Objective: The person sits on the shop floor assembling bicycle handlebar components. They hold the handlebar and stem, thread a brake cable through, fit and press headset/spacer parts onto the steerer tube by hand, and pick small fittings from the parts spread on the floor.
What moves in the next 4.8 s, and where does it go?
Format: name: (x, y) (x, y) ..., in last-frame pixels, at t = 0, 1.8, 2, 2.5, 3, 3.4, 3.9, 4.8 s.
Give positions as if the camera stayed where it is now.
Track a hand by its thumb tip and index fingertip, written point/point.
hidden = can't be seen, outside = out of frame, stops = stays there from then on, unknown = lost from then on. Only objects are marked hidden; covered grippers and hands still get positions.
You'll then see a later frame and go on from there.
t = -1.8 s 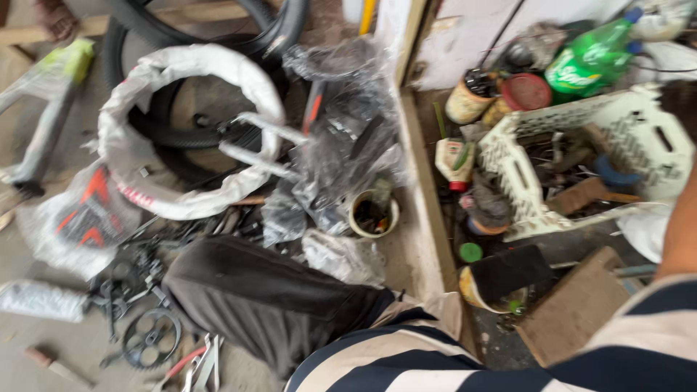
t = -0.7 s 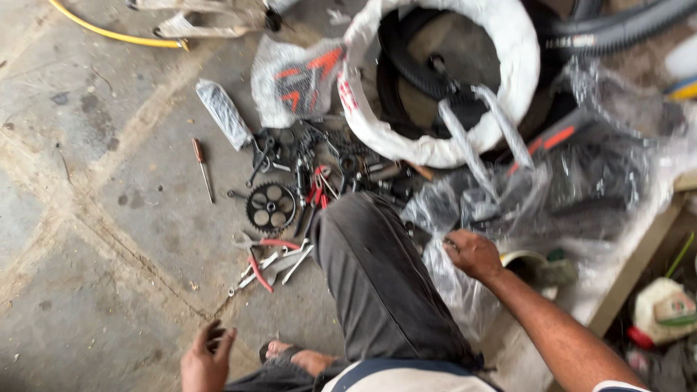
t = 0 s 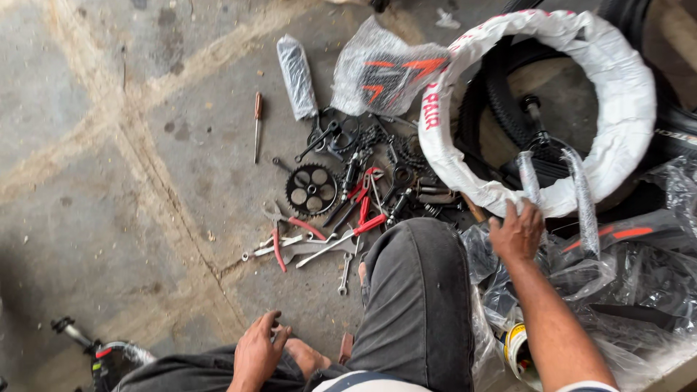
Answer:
black bicycle fork with wrapped legs: (548, 169) (554, 32) (375, 54) (133, 303) (153, 301) (182, 293) (186, 297) (197, 285)
black headset locknut: (529, 101) hidden outside outside (23, 241) (62, 220) (85, 240) (140, 215)
black threaded headset cup: hidden hidden hidden outside outside (42, 254) (60, 266) (111, 239)
left hand: (293, 322)/(281, 304) (286, 240)/(278, 219) (232, 236)/(230, 205) outside (27, 311)/(70, 254) (137, 272)/(131, 246) (157, 263)/(159, 259) (161, 266)/(166, 249)
right hand: (488, 215)/(508, 190) (542, 147)/(575, 139) (475, 153)/(513, 132) (252, 293)/(267, 265) (252, 310)/(261, 296) (261, 306)/(273, 286) (302, 258)/(308, 240) (288, 273)/(290, 263)

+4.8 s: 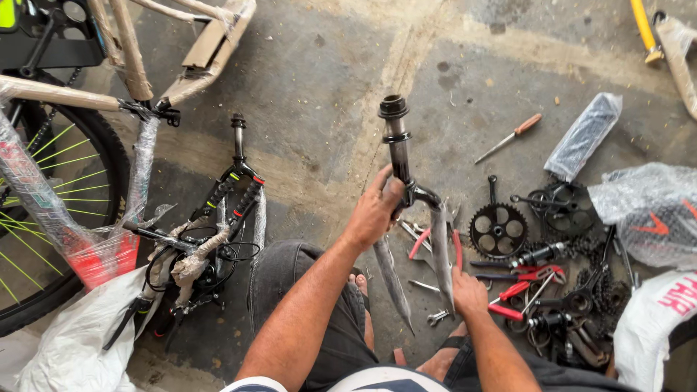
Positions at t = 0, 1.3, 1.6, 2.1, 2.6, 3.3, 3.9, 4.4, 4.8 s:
black bicycle fork with wrapped legs: (412, 212) (417, 203) (419, 212) (424, 224) (430, 228) (441, 229) (449, 231) (444, 237) (395, 221)
red-handled pliers: (439, 234) (439, 234) (483, 241) (535, 310) (472, 287) (469, 273) (486, 297) (493, 296) (501, 324)
black headset locknut: (392, 102) (436, 129) (455, 137) (467, 155) (461, 169) (482, 177) (485, 182) (474, 187) (367, 113)
black threaded headset cup: (393, 110) (432, 140) (449, 147) (461, 165) (456, 178) (475, 184) (479, 190) (469, 193) (367, 120)
left hand: (412, 172)/(403, 155) (420, 181)/(422, 161) (431, 191)/(435, 159) (450, 203)/(450, 181) (452, 202)/(460, 164) (448, 212)/(460, 178) (451, 219)/(467, 182) (452, 227)/(466, 189) (402, 160)/(401, 155)
right hand: (441, 263)/(446, 255) (436, 234)/(443, 265) (463, 243)/(450, 253) (497, 332)/(489, 321) (453, 308)/(465, 292) (470, 283)/(487, 251) (483, 285)/(501, 272) (472, 287)/(501, 252) (451, 309)/(485, 276)

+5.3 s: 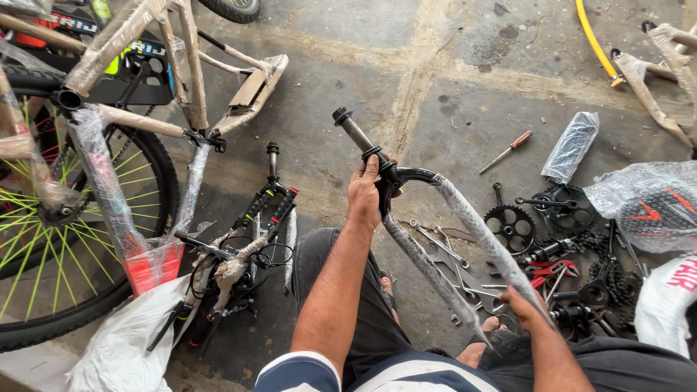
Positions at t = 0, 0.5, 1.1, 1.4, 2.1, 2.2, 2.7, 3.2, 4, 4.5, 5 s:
black bicycle fork with wrapped legs: (412, 201) (415, 202) (427, 211) (430, 208) (441, 190) (439, 197) (445, 221) (448, 227) (452, 236) (455, 238) (454, 241)
red-handled pliers: (521, 281) (526, 266) (492, 239) (484, 236) (483, 283) (490, 297) stops
black headset locknut: (339, 113) (370, 111) (445, 147) (448, 148) (470, 157) (483, 179) (519, 217) (523, 231) (527, 243) (523, 245) (523, 253)
black threaded headset cup: (342, 118) (372, 117) (443, 154) (445, 155) (466, 162) (476, 182) (508, 218) (512, 230) (514, 242) (513, 243) (511, 250)
left hand: (373, 136)/(391, 139) (403, 143)/(414, 151) (449, 187)/(443, 178) (447, 188)/(441, 182) (467, 194)/(448, 175) (464, 204)/(458, 177) (472, 229)/(477, 203) (475, 237)/(479, 209) (475, 246)/(486, 218) (481, 249)/(488, 218) (479, 253)/(488, 225)
right hand: (475, 277)/(495, 267) (495, 260)/(532, 241) (477, 252)/(497, 214) (468, 239)/(480, 207) (456, 275)/(468, 244) (459, 242)/(475, 222) (512, 229)/(514, 206) (518, 252)/(519, 218) (517, 266)/(526, 227) (520, 257)/(522, 236) (521, 276)/(516, 247)

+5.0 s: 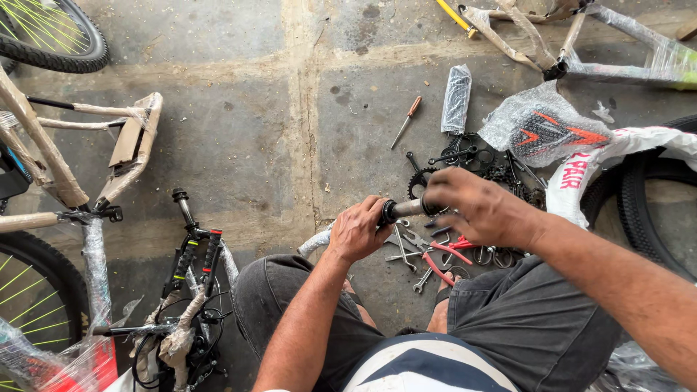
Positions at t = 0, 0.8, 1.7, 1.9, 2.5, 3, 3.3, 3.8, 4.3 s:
black headset locknut: (433, 204) (431, 186) (432, 191) (432, 192) (432, 197) stops
black threaded headset cup: (426, 205) (423, 190) (423, 193) (422, 194) (423, 198) stops
right hand: (439, 225)/(426, 201) (440, 197)/(427, 189) (432, 205)/(428, 187) (428, 203)/(430, 180) (432, 209)/(426, 183) (431, 206)/(435, 181) (434, 212)/(432, 188) (430, 207)/(434, 183) (437, 207)/(425, 193)

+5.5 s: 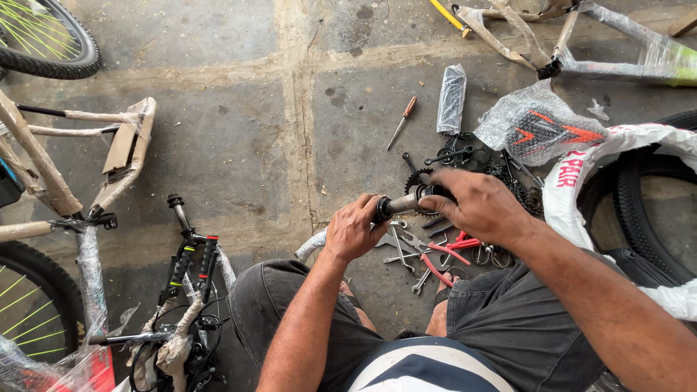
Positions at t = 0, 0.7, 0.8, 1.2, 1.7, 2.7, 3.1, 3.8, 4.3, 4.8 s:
black bicycle fork with wrapped legs: (368, 215) (368, 216) (369, 214) (370, 215) (373, 219) (372, 221) (381, 223) stops
black headset locknut: (435, 197) (430, 200) (432, 198) (438, 198) (439, 202) (395, 293) stops
black headset spacer ring: hidden hidden hidden (427, 200) (430, 202) (402, 289) stops
black threaded headset cup: (423, 199) (421, 201) (421, 200) (422, 201) (425, 204) (432, 202) (442, 208) (448, 209) (450, 214) (444, 214)
left hand: (401, 213)/(394, 184) (402, 214)/(395, 184) (402, 212)/(397, 183) (404, 215)/(399, 184) (407, 217)/(400, 182) (389, 230)/(385, 202) (402, 227)/(402, 201) (407, 226)/(407, 200) stops
right hand: (428, 205)/(432, 181) (437, 213)/(424, 195) (440, 212)/(430, 196) (432, 211)/(434, 185) (430, 207)/(436, 183) (396, 267)/(401, 258) (440, 223)/(445, 199) (439, 232)/(432, 200) (444, 229)/(440, 205) (451, 250)/(442, 197)

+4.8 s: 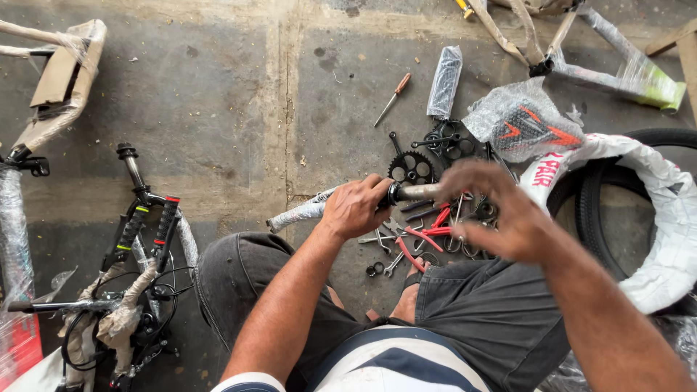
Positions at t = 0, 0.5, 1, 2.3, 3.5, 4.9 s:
black threaded headset cup: (446, 192) (453, 191) (458, 191) (463, 194) (415, 210) hidden
right hand: (448, 230)/(447, 172) (453, 238)/(458, 157) (449, 237)/(466, 151) (452, 222)/(455, 182) (380, 195)/(393, 175) (375, 203)/(384, 175)

